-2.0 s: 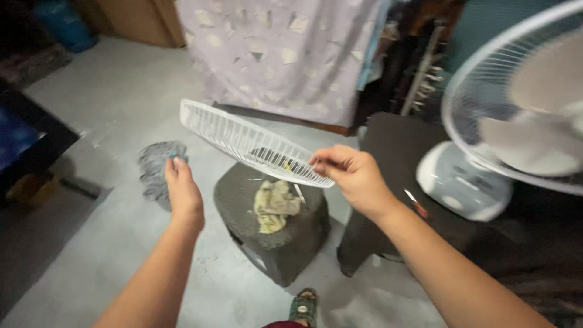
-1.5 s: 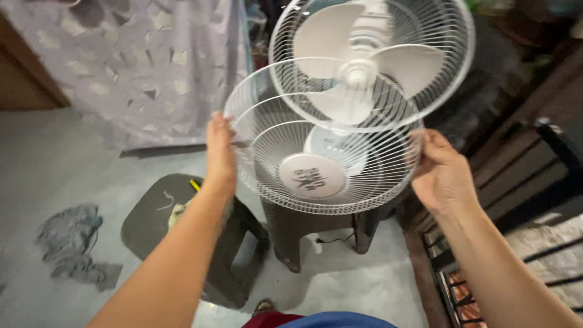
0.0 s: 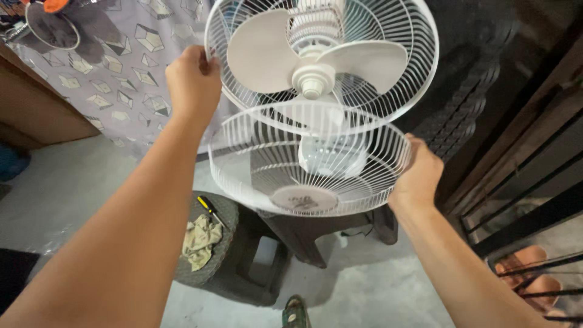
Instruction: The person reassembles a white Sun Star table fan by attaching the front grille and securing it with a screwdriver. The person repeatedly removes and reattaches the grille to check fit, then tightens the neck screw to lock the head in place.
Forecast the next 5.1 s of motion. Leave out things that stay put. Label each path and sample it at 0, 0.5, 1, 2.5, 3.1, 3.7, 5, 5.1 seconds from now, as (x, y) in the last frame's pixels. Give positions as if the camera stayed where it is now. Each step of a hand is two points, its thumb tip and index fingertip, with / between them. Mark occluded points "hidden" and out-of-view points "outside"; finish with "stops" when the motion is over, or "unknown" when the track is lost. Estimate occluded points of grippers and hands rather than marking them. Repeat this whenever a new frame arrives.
white wire front fan grille: (310, 162) (316, 101) (300, 83) (264, 80) (255, 68) (252, 66) (257, 62) (257, 59)
white table fan: (319, 91) (325, 82) stops
left hand: (215, 60)/(210, 57) (189, 74)/(205, 63) (194, 79)/(184, 61) (235, 108)/(175, 68) (221, 86)/(180, 55) (218, 74)/(173, 43) (230, 78)/(181, 65) (229, 79)/(186, 69)
right hand: (414, 137)/(401, 139) (452, 81)/(429, 79) (441, 75)/(440, 96) (315, 70)/(384, 10) (294, 29)/outside (298, 31)/outside (308, 30)/outside (310, 29)/outside

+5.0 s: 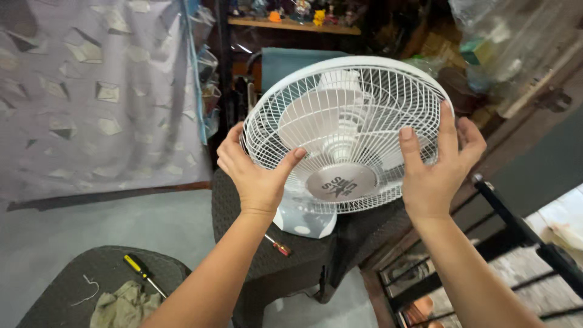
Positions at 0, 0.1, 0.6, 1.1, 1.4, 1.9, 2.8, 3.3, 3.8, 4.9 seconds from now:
white wire front fan grille: (343, 144) (344, 142) (352, 135) (354, 139) (354, 140) (351, 138) (353, 136) (354, 133) (347, 135) (343, 141)
white table fan: (335, 150) (333, 149) (335, 144) (335, 144) (337, 145) (335, 144) (332, 144) (334, 139) (329, 142) (338, 129)
left hand: (304, 150)/(240, 126) (304, 152)/(243, 130) (233, 110)/(244, 140) (238, 107)/(247, 126) (241, 110)/(253, 104) (238, 118)/(247, 101) (225, 102)/(261, 99) (223, 103)/(260, 94) (231, 132)/(246, 126) (252, 188)/(278, 186)
right hand: (403, 132)/(444, 105) (404, 132)/(445, 108) (424, 140)/(460, 111) (414, 145)/(465, 114) (414, 143)/(464, 113) (412, 142)/(461, 110) (403, 142)/(472, 118) (387, 168)/(465, 133) (382, 167)/(453, 137) (384, 168)/(442, 147)

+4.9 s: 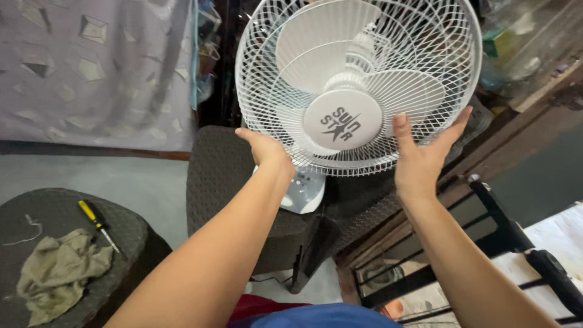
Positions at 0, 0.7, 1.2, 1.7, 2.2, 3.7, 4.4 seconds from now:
left hand: (237, 130)/(267, 141) (254, 121)/(273, 104) (250, 132)/(265, 121) (252, 130)/(268, 124) (252, 129)/(268, 127) (232, 94)/(249, 84) (238, 86)/(252, 83)
right hand: (398, 116)/(469, 106) (397, 120)/(467, 114) (454, 137)/(441, 121) (393, 162)/(380, 153) (395, 155)/(378, 147) (419, 158)/(387, 145) (418, 161)/(383, 149)

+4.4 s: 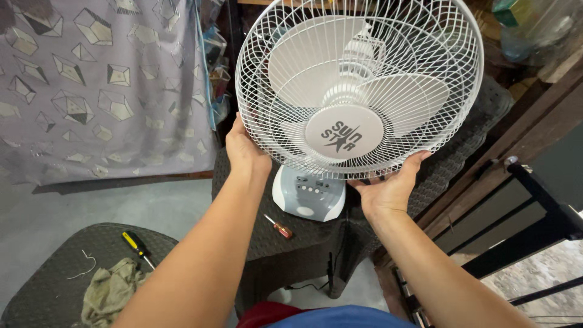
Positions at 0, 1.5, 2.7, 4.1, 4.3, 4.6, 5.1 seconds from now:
white wire front fan grille: (355, 93) (353, 94) (343, 99) (352, 98) (355, 97) (357, 98) (311, 137)
white table fan: (339, 105) (342, 105) (338, 111) (341, 109) (342, 107) (341, 110) (308, 147)
left hand: (239, 110)/(252, 105) (231, 122)/(251, 118) (227, 129)/(258, 129) (232, 135)/(260, 140) (236, 139)/(256, 139) (239, 152)/(264, 146) (153, 244)/(172, 241)
right hand: (430, 156)/(395, 147) (447, 150)/(437, 140) outside (419, 156)/(420, 146) (426, 159)/(426, 146) (428, 168)/(413, 162) (228, 252)/(225, 260)

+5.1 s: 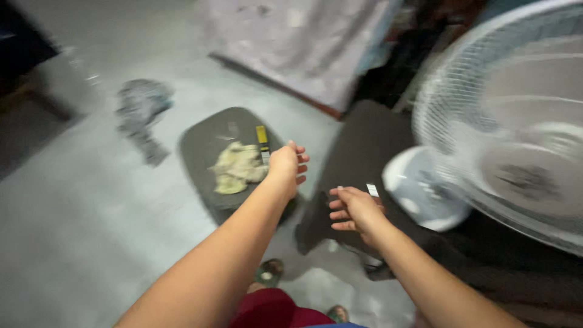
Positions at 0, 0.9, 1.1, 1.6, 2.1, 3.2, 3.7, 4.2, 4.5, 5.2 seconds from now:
white wire front fan grille: (521, 146) (521, 146) (521, 146) (521, 129) (549, 119) (504, 115) (482, 101) (491, 95) (529, 111) (531, 114)
white table fan: (496, 155) (496, 155) (496, 155) (510, 135) (567, 146) (542, 147) (522, 141) (542, 137) outside (492, 121)
small red-handled screwdriver: (374, 194) (389, 215) (401, 229) (492, 251) (514, 257) (478, 225) (449, 193) (467, 205) (480, 227) (453, 243)
left hand: (292, 144)/(304, 151) (379, 168)/(371, 166) (398, 158)/(402, 169) (403, 162)/(414, 170) (444, 154)/(479, 143) (443, 155)/(463, 151) (440, 146)/(449, 145) (435, 131)/(447, 138) (427, 93)/(430, 84) (452, 166)/(453, 149)
right hand: (341, 190)/(332, 195) (381, 214)/(390, 216) (397, 220)/(397, 229) (553, 261)/(533, 265) outside (537, 242)/(536, 229) (508, 206)/(503, 203) (547, 222)/(549, 206) (558, 246)/(580, 212) (495, 223)/(486, 223)

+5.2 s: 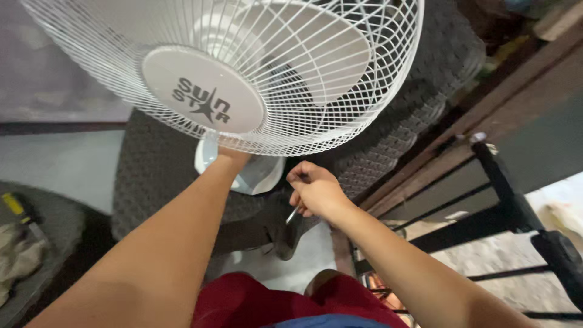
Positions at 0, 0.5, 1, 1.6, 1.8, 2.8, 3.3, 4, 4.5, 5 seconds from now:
white wire front fan grille: (219, 64) (219, 64) (173, 67) (169, 73) (160, 63) (148, 41) (160, 75) (146, 81) (141, 74) (174, 60)
white table fan: (251, 77) (264, 71) (240, 88) (244, 106) (244, 102) (251, 92) (266, 92) (259, 92) (261, 89) (253, 102)
small red-handled screwdriver: (297, 206) (312, 190) (307, 193) (311, 197) (299, 200) (286, 189) (295, 187) (286, 188) (278, 184) (247, 186)
left hand: (258, 134)/(252, 118) (272, 126)/(268, 109) (270, 146)/(262, 133) (284, 155)/(277, 138) (281, 148)/(270, 139) (279, 136)/(260, 136) (284, 144)/(278, 129) (276, 140)/(260, 121) (192, 132)/(209, 121) (191, 120)/(218, 115)
right hand: (293, 178)/(290, 180) (302, 159)/(322, 144) (294, 165)/(298, 157) (281, 173)/(281, 155) (274, 168)/(279, 154) (278, 160)/(283, 166) (279, 154)/(285, 146) (277, 149)/(290, 143) (279, 161)/(280, 164) (253, 175)/(242, 173)

